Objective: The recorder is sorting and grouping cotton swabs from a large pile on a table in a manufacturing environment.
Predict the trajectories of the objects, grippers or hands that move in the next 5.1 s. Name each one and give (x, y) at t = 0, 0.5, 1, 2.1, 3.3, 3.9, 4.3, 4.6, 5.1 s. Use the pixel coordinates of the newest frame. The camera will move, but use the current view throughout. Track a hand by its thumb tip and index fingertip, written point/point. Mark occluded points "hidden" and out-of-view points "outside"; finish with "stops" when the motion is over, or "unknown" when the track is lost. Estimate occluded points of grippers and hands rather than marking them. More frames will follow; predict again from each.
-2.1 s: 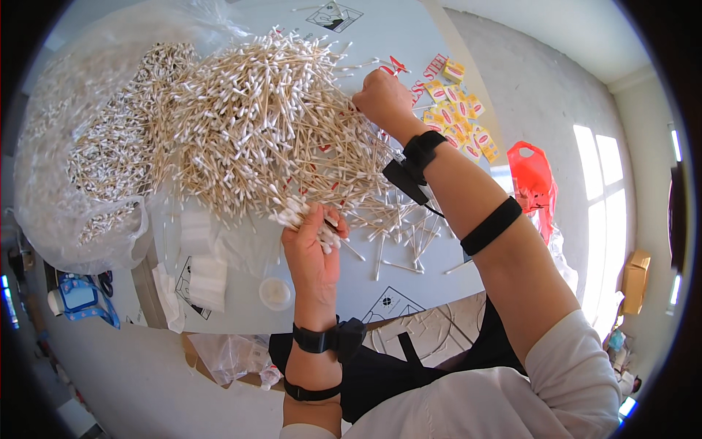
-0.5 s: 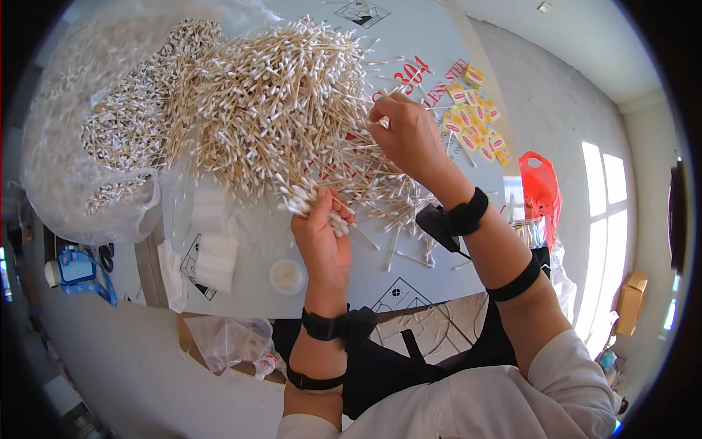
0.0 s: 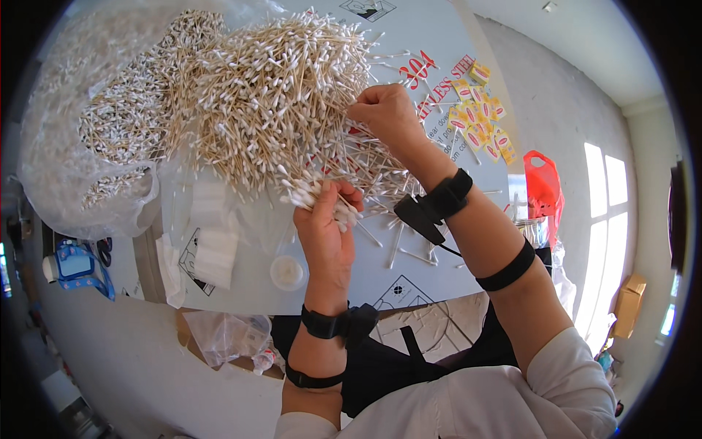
bundle of cotton swabs: (315, 198) (318, 196) (318, 198) (317, 196) (310, 195) (292, 203) (276, 209) (266, 216) (265, 214)
left hand: (329, 180)/(338, 186) (332, 182)/(342, 187) (329, 179)/(341, 182) (334, 181)/(341, 189) (320, 179)/(332, 196) (297, 184)/(314, 197) (282, 186)/(301, 199) (267, 195)/(287, 204) (268, 190)/(287, 201)
right hand: (350, 110)/(354, 113) (351, 103)/(352, 107) (374, 118)/(372, 115) (352, 82)/(352, 73) (364, 75)/(376, 70) (364, 120)/(374, 84) (415, 113)/(416, 100) (388, 151)/(395, 120) (377, 160)/(376, 134)

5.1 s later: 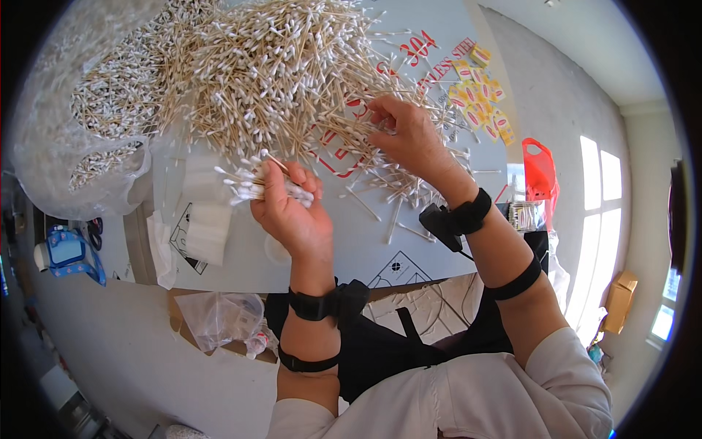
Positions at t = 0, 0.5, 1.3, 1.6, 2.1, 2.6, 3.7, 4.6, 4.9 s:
bundle of cotton swabs: (260, 184) (288, 170) (281, 173) (283, 172) (285, 171) (305, 164) (253, 187) (250, 185) (256, 182)
left hand: (264, 160)/(283, 171) (301, 148)/(310, 156) (297, 150)/(305, 154) unknown
right hand: (375, 135)/(374, 109) (366, 126)/(372, 128) (387, 127)/(382, 125) (373, 134)/(368, 132) (359, 129)/(348, 129) (363, 114)/(361, 119) (362, 177)/(359, 163) (354, 157)/(358, 150) (390, 154)/(399, 149)

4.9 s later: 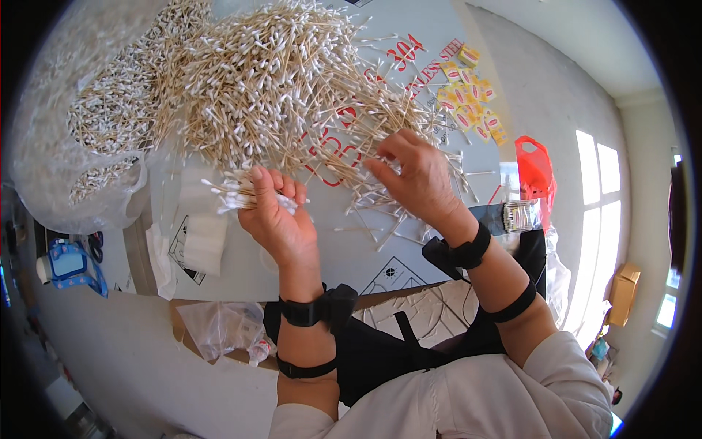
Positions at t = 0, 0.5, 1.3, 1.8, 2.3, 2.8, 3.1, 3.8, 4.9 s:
bundle of cotton swabs: (248, 194) (281, 180) (298, 176) (303, 172) (304, 173) (307, 171) (307, 170) (297, 180) (279, 186)
left hand: (256, 167)/(270, 177) (298, 160)/(303, 171) (318, 155)/(333, 160) (314, 158)/(324, 172) (315, 159)/(326, 172) (327, 160)/(330, 174) (333, 161)/(335, 168) (319, 162)/(326, 166) (290, 162)/(307, 163)
right hand: (380, 161)/(389, 155) (397, 97)/(400, 93) (387, 88)/(389, 93) (412, 149)/(413, 151) (417, 147)/(418, 148) (409, 98)/(410, 104) (406, 113)/(408, 112) (427, 151)/(426, 134) (384, 137)/(405, 107)

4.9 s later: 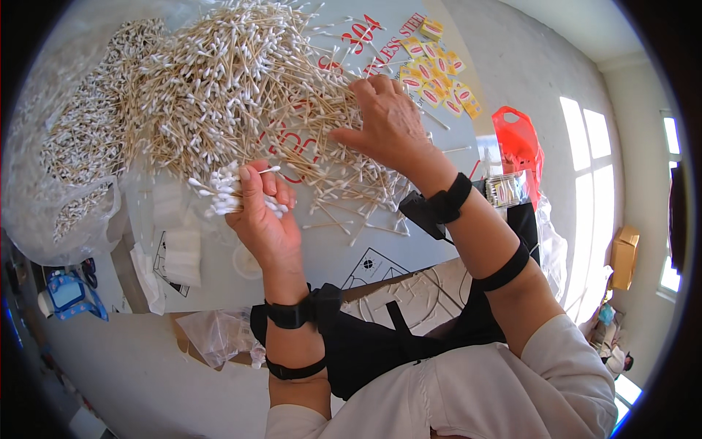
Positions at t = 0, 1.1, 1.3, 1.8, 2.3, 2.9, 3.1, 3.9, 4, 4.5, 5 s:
bundle of cotton swabs: (236, 193) (240, 187) (240, 188) (248, 185) (295, 171) (235, 194) (234, 193) (235, 190) (234, 191) (237, 187) (269, 165)
left hand: (243, 167)/(263, 165) (248, 162)/(267, 164) (249, 163)/(267, 165) (257, 162)/(277, 165) (315, 161)/(319, 164) (237, 171)/(261, 171) (235, 171)/(260, 171) (238, 168)/(264, 169) (238, 167)/(265, 170) (242, 166)/(267, 169) (302, 158)/(300, 156)
right hand: (344, 125)/(362, 91) (372, 119)/(371, 116) (372, 125)/(366, 122) (362, 118)/(364, 117) (341, 175)/(350, 160) (355, 137)/(364, 125) (350, 131)/(360, 124) (328, 106)/(323, 108) (324, 107)/(321, 105) (319, 117)/(317, 114) (299, 130)/(298, 128)

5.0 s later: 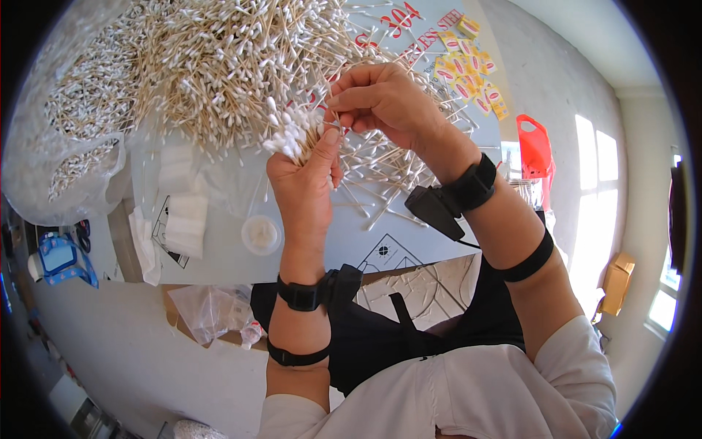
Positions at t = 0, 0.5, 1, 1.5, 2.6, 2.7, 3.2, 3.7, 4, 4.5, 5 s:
bundle of cotton swabs: (296, 134) (309, 135) (304, 135) (249, 153) (293, 141) (291, 141) (327, 140) (333, 141) (334, 141) (290, 138) (243, 166)
single cotton swab: hidden hidden hidden hidden (363, 143) (371, 147) (367, 164) (366, 168) hidden hidden hidden
left hand: (334, 131)/(331, 129) (349, 138)/(344, 137) (343, 136)/(342, 138) (274, 133)/(283, 151) (323, 136)/(328, 129) (322, 137)/(327, 126) (358, 147)/(361, 142) (364, 147)/(366, 149) (363, 151)/(364, 156) (326, 133)/(327, 139) (265, 139)/(277, 153)
right hand: (333, 101)/(332, 100) (347, 124)/(350, 127) (393, 120)/(394, 127) (387, 119)/(391, 118) (367, 138)/(365, 144) (378, 138)/(377, 143) (375, 172)/(380, 173) (373, 172)/(373, 176) (377, 158)/(378, 166) (394, 152)/(400, 159) (416, 143)/(417, 141)

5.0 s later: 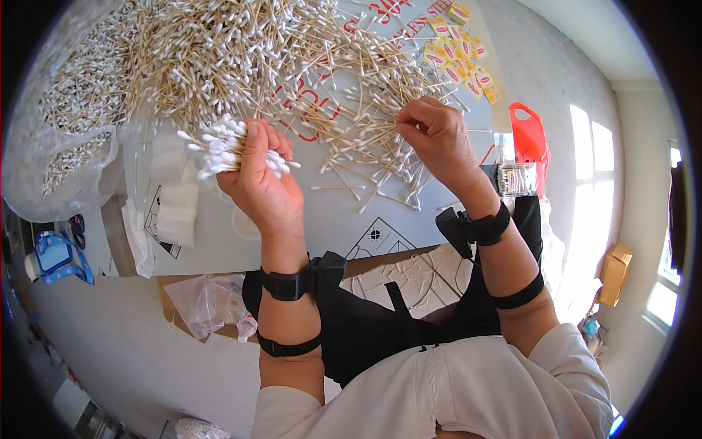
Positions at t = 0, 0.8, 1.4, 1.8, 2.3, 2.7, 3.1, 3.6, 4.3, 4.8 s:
bundle of cotton swabs: (233, 149) (234, 148) (286, 124) (239, 135) (219, 154) (221, 149) (251, 131) (222, 148) (208, 162) (188, 178)
left hand: (254, 122)/(266, 135) (253, 122)/(263, 126) (318, 116)/(321, 112) (273, 113)/(288, 123) (228, 130)/(241, 127) (235, 122)/(249, 119) (275, 113)/(291, 130) (239, 121)/(254, 134) (220, 131)/(239, 147) (194, 146)/(213, 154)
right hand: (406, 126)/(408, 125) (373, 138)/(372, 133) (367, 127)/(367, 131) (357, 109)/(355, 112) (369, 181)/(373, 176) (329, 134)/(335, 132) (301, 138)/(297, 136) (322, 109)/(330, 112) (360, 149)/(371, 146) (369, 120)/(373, 115)

